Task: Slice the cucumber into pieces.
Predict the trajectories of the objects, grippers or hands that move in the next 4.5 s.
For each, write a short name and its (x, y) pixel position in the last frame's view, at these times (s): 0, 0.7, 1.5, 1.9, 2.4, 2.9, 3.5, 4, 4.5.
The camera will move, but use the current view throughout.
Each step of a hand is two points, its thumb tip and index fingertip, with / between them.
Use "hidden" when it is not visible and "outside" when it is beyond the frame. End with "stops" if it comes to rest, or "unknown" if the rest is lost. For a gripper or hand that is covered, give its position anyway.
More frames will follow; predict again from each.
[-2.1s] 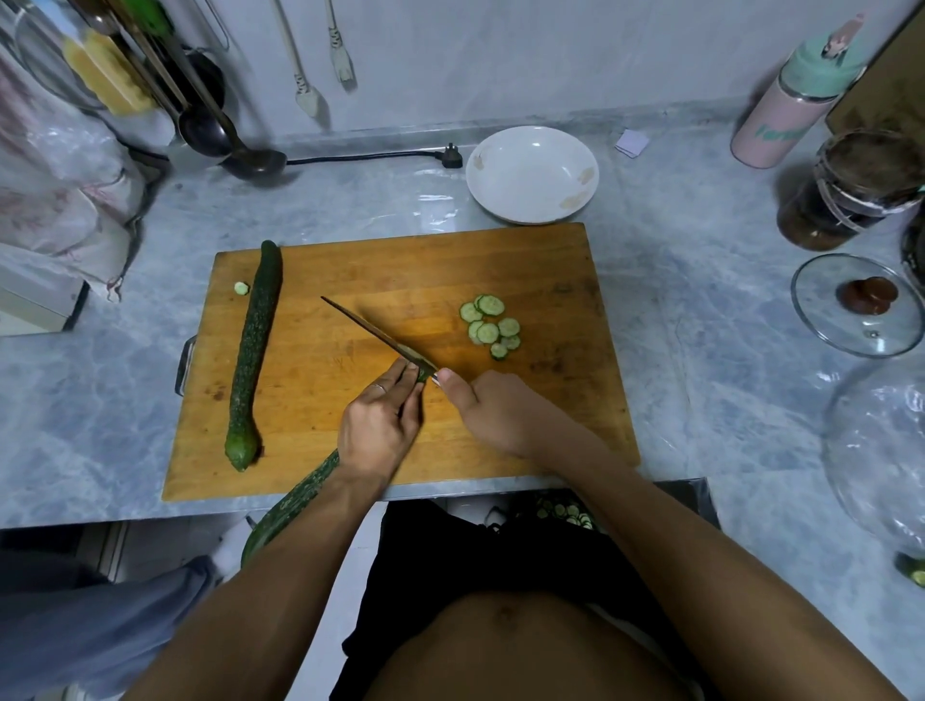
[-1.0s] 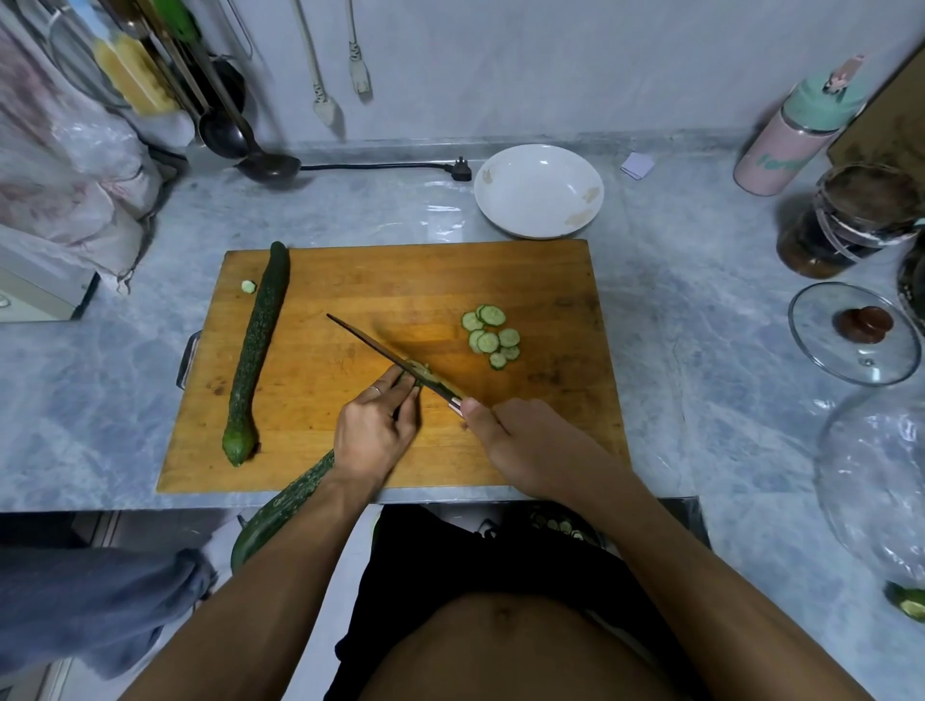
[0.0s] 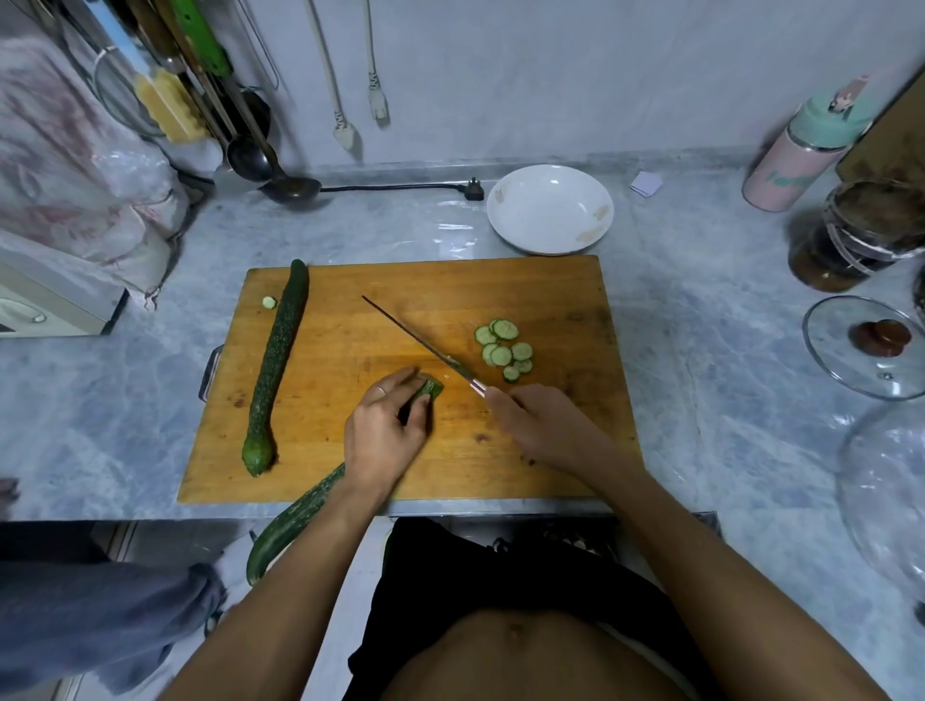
cleaver with patterned blade: (435, 351) (474, 390) (438, 363) (416, 378) (422, 377) (422, 380) (411, 377) (401, 368) (414, 374)
left hand: (422, 395)/(422, 375) (471, 376)/(483, 368) (414, 415)/(408, 399) (417, 418)/(427, 389) (416, 418)/(428, 392) (415, 419)/(426, 399) (418, 418)/(426, 400) (422, 419)/(427, 398) (427, 407)/(427, 396)
right hand: (486, 384)/(513, 430) (504, 419)/(540, 434) (491, 403)/(520, 457) (476, 409)/(502, 457) (484, 410)/(500, 457) (482, 414)/(516, 464) (470, 410)/(500, 455) (449, 396)/(476, 443) (470, 398)/(487, 446)

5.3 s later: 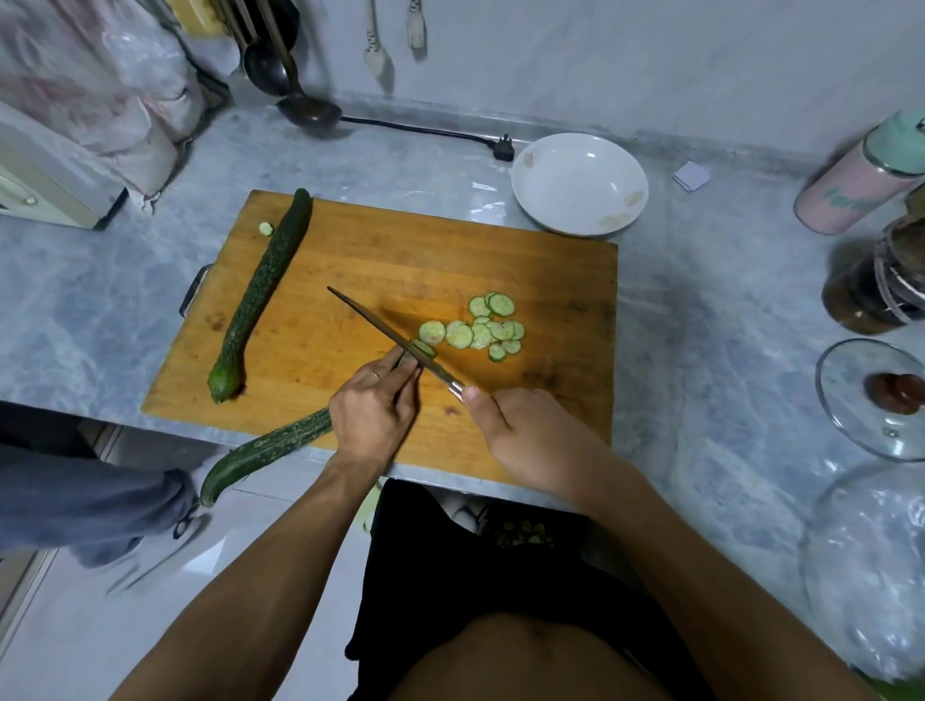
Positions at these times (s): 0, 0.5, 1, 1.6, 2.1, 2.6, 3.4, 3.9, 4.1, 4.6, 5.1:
cleaver with patterned blade: (405, 345) (391, 330) (406, 332) (408, 339) (401, 334) (398, 336) (401, 330) (387, 334) (384, 336) (397, 328) (448, 323)
left hand: (408, 376)/(416, 365) (408, 375)/(415, 365) (412, 376)/(418, 358) (411, 379)/(416, 364) (410, 375)/(416, 364) (409, 381)/(415, 365) (405, 380)/(413, 365) (394, 386)/(400, 371) (389, 384)/(399, 371) (394, 383)/(402, 362) (413, 390)/(408, 376)
right hand: (465, 384)/(500, 442) (445, 360)/(468, 418) (463, 361)/(484, 424) (465, 373)/(493, 438) (450, 361)/(458, 426) (453, 367)/(485, 432) (450, 361)/(476, 433) (432, 374)/(446, 441) (425, 378)/(435, 440) (434, 366)/(440, 433) (495, 345)/(507, 411)

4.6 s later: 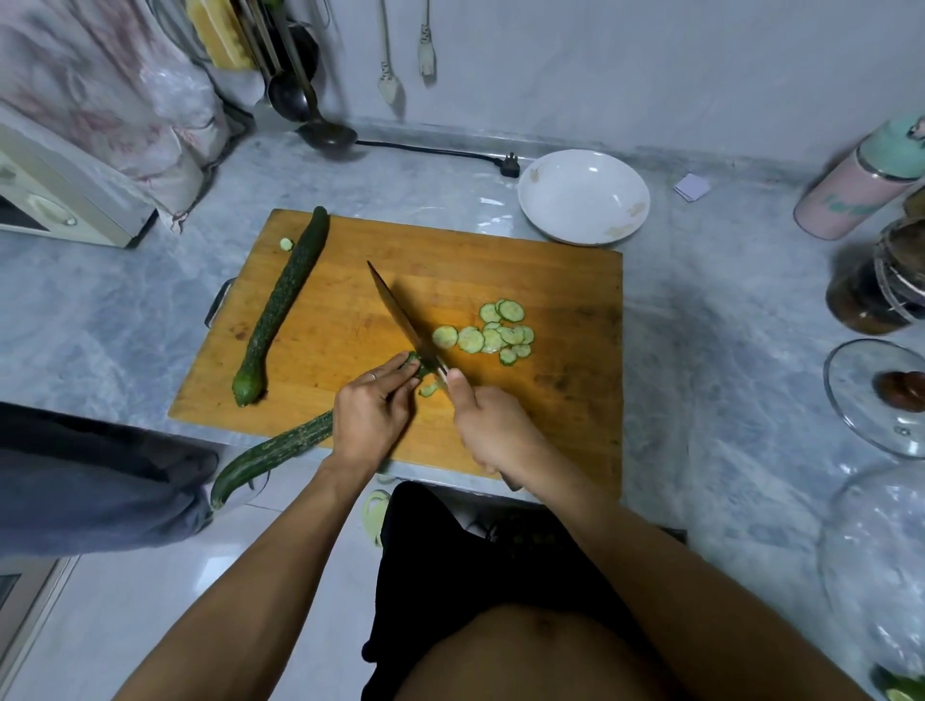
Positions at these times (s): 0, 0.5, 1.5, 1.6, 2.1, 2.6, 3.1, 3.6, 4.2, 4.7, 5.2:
cleaver with patterned blade: (412, 330) (461, 323) (497, 344) (493, 346) (470, 324) (423, 352) (414, 349) (414, 343) (415, 346) (406, 352) (414, 347)
long cucumber with cut end: (311, 432) (318, 428) (333, 421) (333, 421) (312, 430) (317, 426) stops
pile of cucumber slices: (497, 332) (506, 328) (516, 311) (516, 311) (505, 331) (493, 332) stops
left hand: (409, 386)/(416, 365) (428, 391)/(422, 378) (438, 359)/(456, 345) (465, 359)/(482, 356) (406, 381)/(406, 368) (419, 375)/(420, 365) (415, 375)/(419, 368) (413, 382)/(417, 368) stops
right hand: (448, 366)/(454, 431) (506, 343)/(519, 407) (534, 391)/(575, 407) (529, 398)/(570, 409) (519, 371)/(528, 430) (482, 393)/(502, 445) (472, 385)/(482, 439) (460, 376)/(477, 436) (463, 375)/(468, 433) (462, 392)/(489, 448) (459, 383)/(484, 440)

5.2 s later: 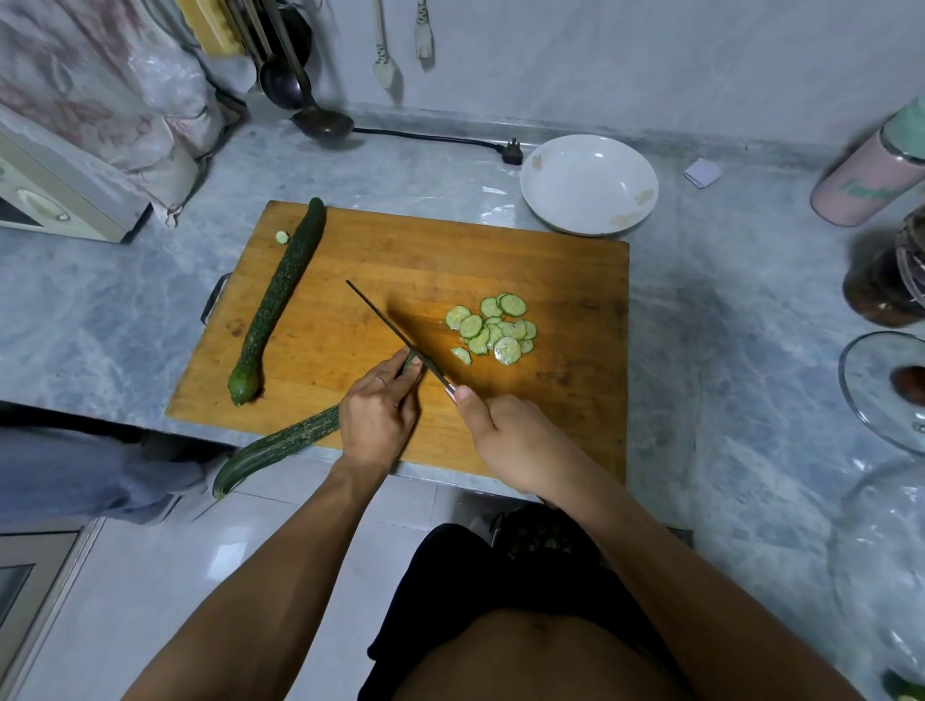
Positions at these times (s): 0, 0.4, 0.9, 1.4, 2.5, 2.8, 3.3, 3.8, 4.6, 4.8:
cleaver with patterned blade: (410, 347) (416, 345) (410, 354) (409, 350) (411, 355) (413, 359) (413, 359) (399, 349) (436, 333) (462, 354)
left hand: (407, 382)/(416, 368) (411, 380)/(419, 365) (407, 382)/(416, 370) (407, 382)/(414, 369) (403, 384)/(413, 369) (405, 383)/(414, 373) (404, 385)/(413, 372) (400, 389)/(416, 370) (408, 381)/(412, 358) (392, 354)/(402, 334)
right hand: (457, 383)/(484, 442) (462, 378)/(468, 436) (464, 390)/(490, 457) (460, 388)/(489, 455) (471, 390)/(498, 455) (471, 399)/(505, 464) (471, 401)/(501, 465) (443, 385)/(458, 440) (492, 372)/(523, 427) (513, 401)/(552, 429)

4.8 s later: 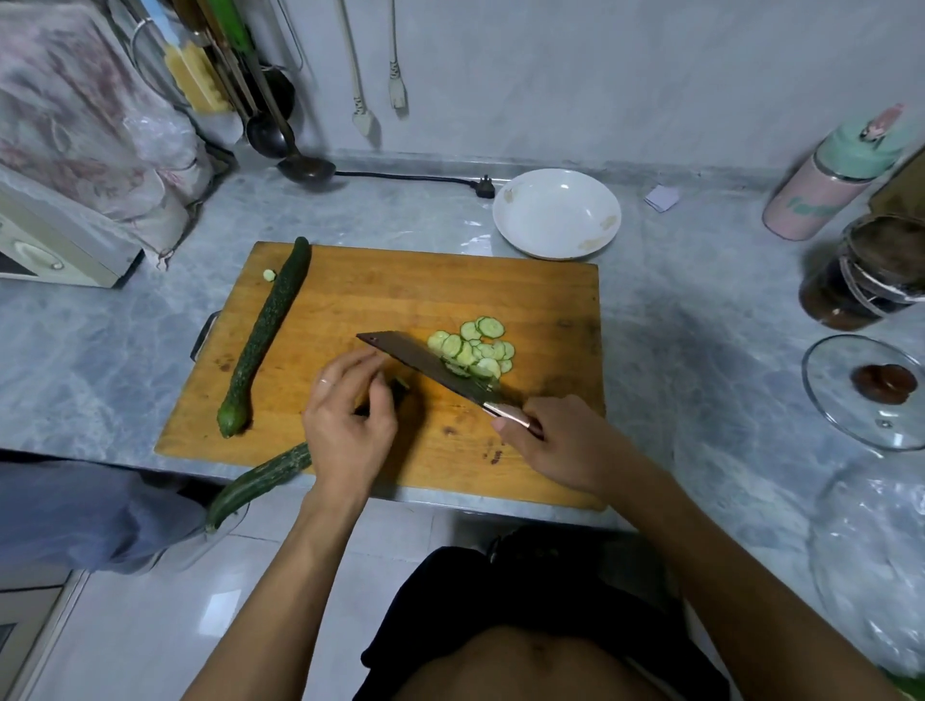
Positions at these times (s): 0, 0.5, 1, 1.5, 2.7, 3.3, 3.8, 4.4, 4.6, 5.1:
cleaver with patterned blade: (441, 374) (466, 408) (457, 382) (439, 365) (390, 378) (423, 372) (388, 381) (382, 373) (391, 371) (426, 355)
left hand: (375, 378)/(383, 358) (455, 388)/(471, 366) (358, 383)/(379, 365) (390, 403)/(391, 387) (387, 405)/(396, 392) stops
right hand: (491, 416)/(531, 442) (503, 454)/(538, 448) (507, 435)/(546, 476) (489, 401)/(493, 462) (442, 411)/(468, 470) (460, 389)/(469, 447) (446, 417)/(479, 472) (426, 407)/(450, 463) (438, 398)/(459, 462) (473, 386)/(490, 451)

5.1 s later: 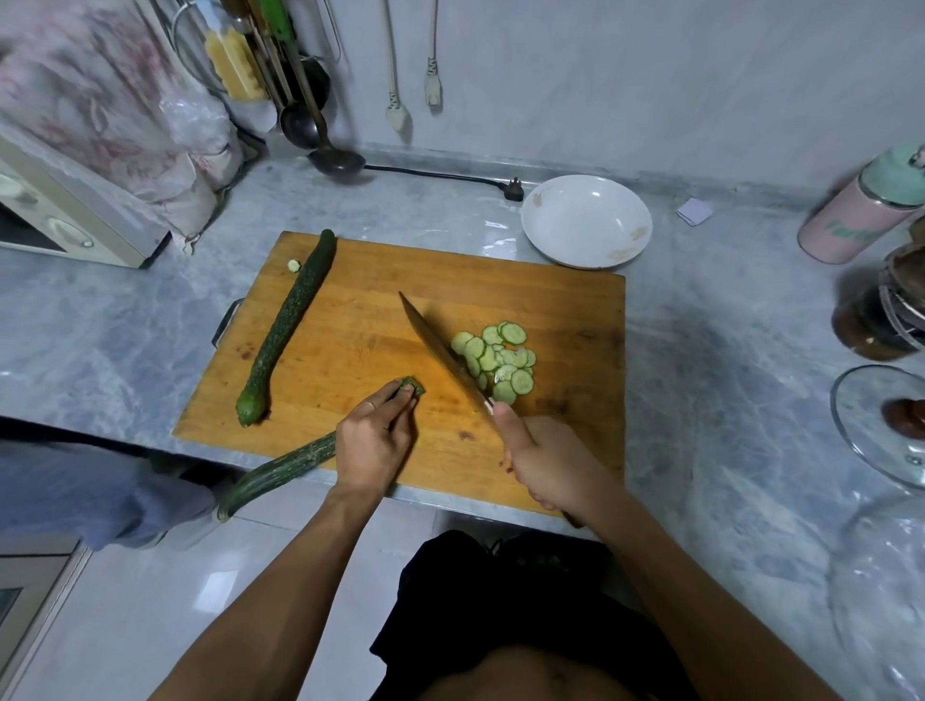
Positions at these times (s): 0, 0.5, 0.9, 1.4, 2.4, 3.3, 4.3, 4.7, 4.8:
cleaver with patterned blade: (451, 360) (404, 385) (404, 382) (427, 372) (435, 389) (434, 388) (454, 371) (434, 394) (434, 396)
long cucumber with cut end: (315, 452) (312, 455) (312, 454) (313, 455) (334, 451) stops
left hand: (405, 410)/(410, 395) (402, 412)/(412, 398) (404, 414)/(409, 398) (405, 413)/(411, 396) (420, 414)/(433, 400) stops
right hand: (497, 395)/(509, 461) (461, 428)/(492, 492) (456, 420)/(486, 486) (468, 402)/(479, 469) (486, 435)/(514, 498) (489, 428)/(509, 489) (495, 404)/(514, 477) (488, 438)/(512, 501) (488, 441)/(513, 502)

